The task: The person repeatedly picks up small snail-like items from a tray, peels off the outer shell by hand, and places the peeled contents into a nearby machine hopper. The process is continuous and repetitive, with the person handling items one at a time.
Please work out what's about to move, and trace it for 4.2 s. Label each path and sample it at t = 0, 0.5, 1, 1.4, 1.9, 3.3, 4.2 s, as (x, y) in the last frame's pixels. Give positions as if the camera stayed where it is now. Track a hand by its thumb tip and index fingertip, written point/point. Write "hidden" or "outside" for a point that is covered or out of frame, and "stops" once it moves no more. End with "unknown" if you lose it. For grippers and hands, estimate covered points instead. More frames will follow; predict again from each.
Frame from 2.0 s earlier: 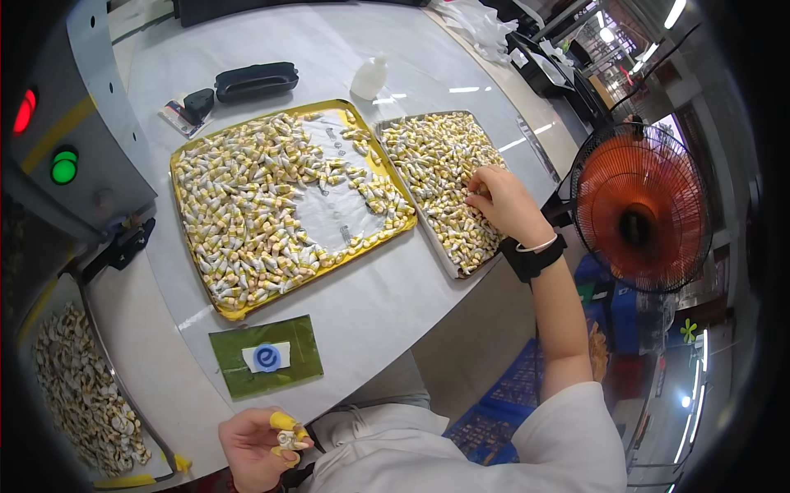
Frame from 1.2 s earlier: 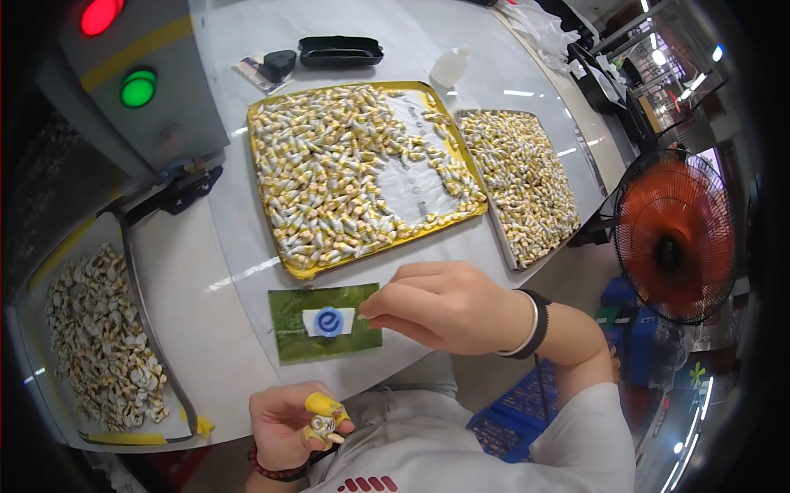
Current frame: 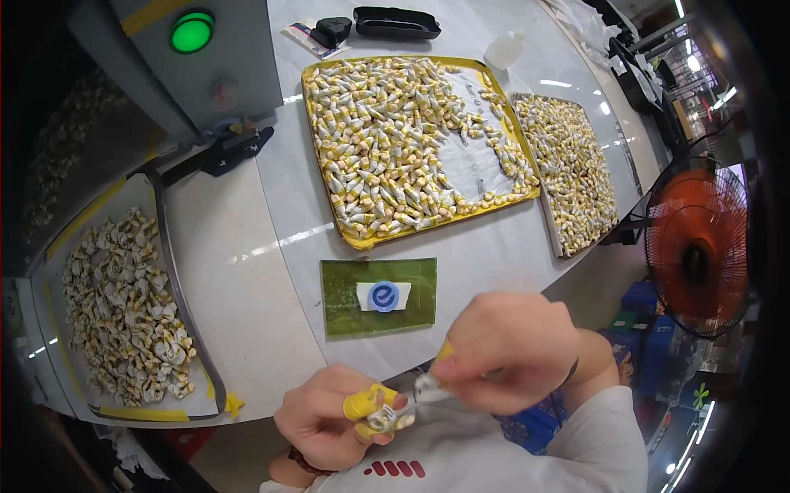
white and yellow figurine body: (384, 419) hidden hidden hidden (448, 406) (488, 389) (491, 381)
small white and yellow cone piece: (426, 385) (595, 303) (603, 348) (579, 337) (567, 338) (574, 373) (569, 373)
left hand: (392, 423)/(373, 402) (440, 414)/(446, 386) (385, 297)/(378, 281) (371, 281)/(367, 263) (455, 391)/(450, 400) (495, 398)/(504, 367) (499, 397)/(496, 356)
right hand: (446, 370)/(437, 368) (596, 308)/(595, 296) (602, 350)/(610, 346) (575, 346)/(587, 336) (563, 347)/(578, 337) (575, 371)/(575, 355) (565, 372)/(570, 353)

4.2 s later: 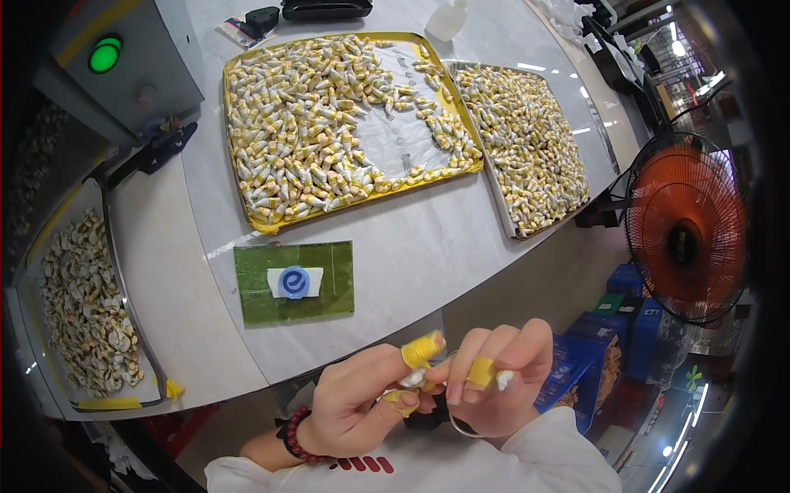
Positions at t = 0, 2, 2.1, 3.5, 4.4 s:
white and yellow figurine body: (412, 380) (424, 420) (424, 420) hidden (436, 375)
small white and yellow cone piece: (504, 378) (437, 409) (436, 410) hidden hidden
left hand: (419, 399)/(421, 351) (416, 415)/(411, 392) (413, 416)/(411, 392) (354, 373)/(344, 341) (432, 385)/(434, 340)
right hand: (499, 376)/(505, 354) (459, 391)/(445, 394) (459, 391)/(444, 395) (437, 430)/(432, 406) (452, 382)/(474, 368)

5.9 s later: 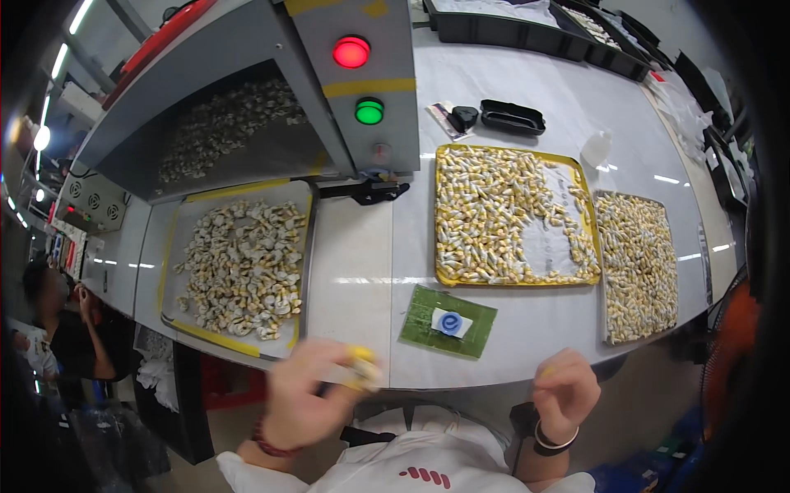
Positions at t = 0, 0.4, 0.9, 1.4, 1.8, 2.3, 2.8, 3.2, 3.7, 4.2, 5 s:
small translucent glue bottle: (596, 149) (596, 149) (596, 149) (596, 149) (596, 149) (596, 149) (581, 202) (516, 357) (517, 355) (533, 308) (583, 145)
white and yellow figurine body: hidden hidden hidden hidden hidden (352, 376) (344, 361) (347, 366) (347, 368) (348, 367) hidden
left hand: (361, 375)/(354, 355) (236, 187)/(234, 158) (301, 121)/(297, 109) (258, 132)/(261, 121) (305, 461)/(324, 447) (331, 380)/(362, 364) (318, 365)/(351, 352) (322, 372)/(355, 359) (320, 373)/(356, 364) (326, 370)/(359, 360) (315, 325)/(317, 343)
right hand: (534, 388)/(542, 385) (545, 364)/(551, 361) (580, 387)/(584, 385) (560, 338)/(565, 325) (571, 237)/(574, 222) (598, 149)/(614, 142) (571, 211)/(570, 189) (509, 375)/(529, 354) (509, 373)/(536, 355) (532, 319)/(540, 307) (555, 186)/(562, 164)

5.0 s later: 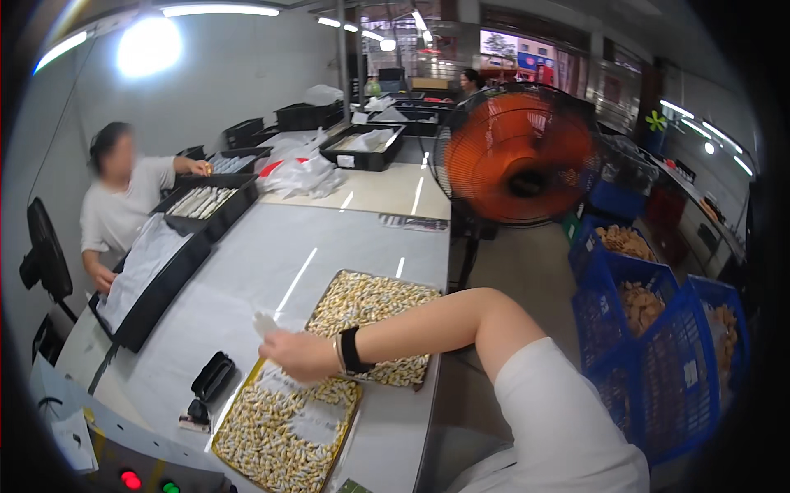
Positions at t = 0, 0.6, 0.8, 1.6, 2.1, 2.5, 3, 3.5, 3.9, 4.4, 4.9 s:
green plate with blue cap: (353, 488) (353, 488) (353, 488) (353, 488) (353, 488) (353, 488) (353, 488) (353, 488) (353, 488) outside (353, 490)
small white and yellow cone piece: hidden hidden hidden hidden hidden hidden (370, 488) (370, 488) (370, 488) (374, 489) (378, 470)
right hand: (285, 371)/(272, 356) (293, 373)/(292, 371) (293, 379)/(292, 375) outside unknown

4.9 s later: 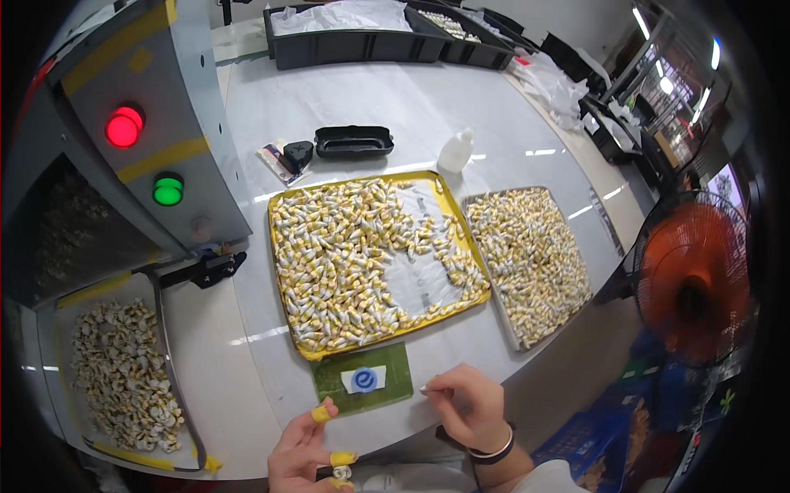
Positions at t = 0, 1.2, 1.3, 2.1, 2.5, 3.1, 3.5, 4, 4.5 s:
white and yellow figurine body: (342, 472) (279, 456) (279, 456) (293, 468) (288, 468) (372, 481) (385, 480) (382, 486) (320, 477)
small white and yellow cone piece: (425, 389) (416, 370) (416, 370) (394, 387) (371, 386) (365, 473) (368, 474) (362, 480) hidden
left hand: (357, 488)/(350, 460) (283, 476)/(288, 437) (284, 476)/(287, 438) (317, 470)/(293, 449) (274, 480)/(292, 450) (352, 478)/(368, 478) (368, 473)/(381, 477) (370, 484)/(377, 479) (320, 489)/(319, 462)
right hand: (434, 393)/(435, 383) (432, 377)/(432, 366) (432, 377)/(431, 366) (420, 392)/(415, 378) (412, 396)/(393, 379) (408, 466)/(394, 464) (408, 477)/(395, 474) (403, 479)/(390, 482) (539, 294)/(544, 281)

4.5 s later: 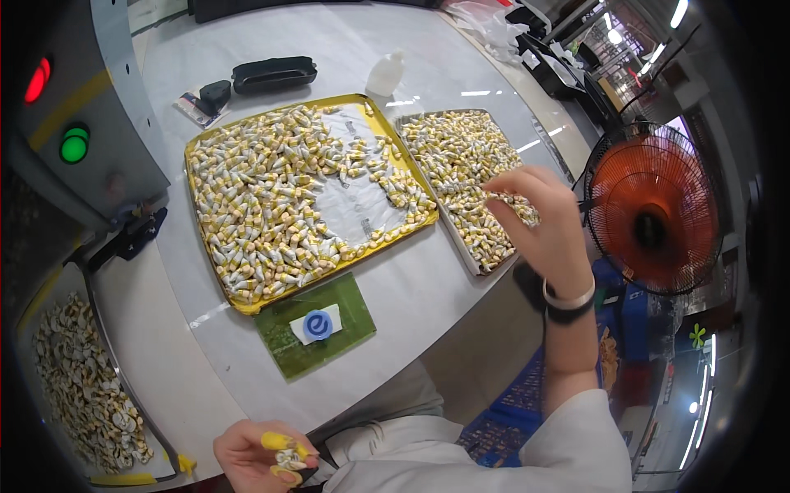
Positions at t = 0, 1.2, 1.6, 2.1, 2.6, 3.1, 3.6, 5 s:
white and yellow figurine body: (289, 460) (282, 454) (275, 452) (334, 463) (364, 460) (365, 463) (336, 446) hidden
small white and yellow cone piece: hidden (331, 324) (335, 329) (342, 447) (357, 452) (360, 453) hidden hidden
left hand: (292, 476)/(284, 442) (291, 476)/(278, 438) (281, 472)/(271, 434) (341, 466)/(321, 453) (362, 467)/(355, 455) (359, 464)/(340, 458) (317, 459)/(340, 416) (28, 233)/(22, 222)
right hand: (492, 212)/(496, 197) (363, 329)/(344, 320) (372, 337)/(348, 325) (366, 434)/(355, 431) (367, 447)/(368, 443) (365, 448)/(376, 446) (367, 437)/(339, 419) (466, 368)/(463, 368)

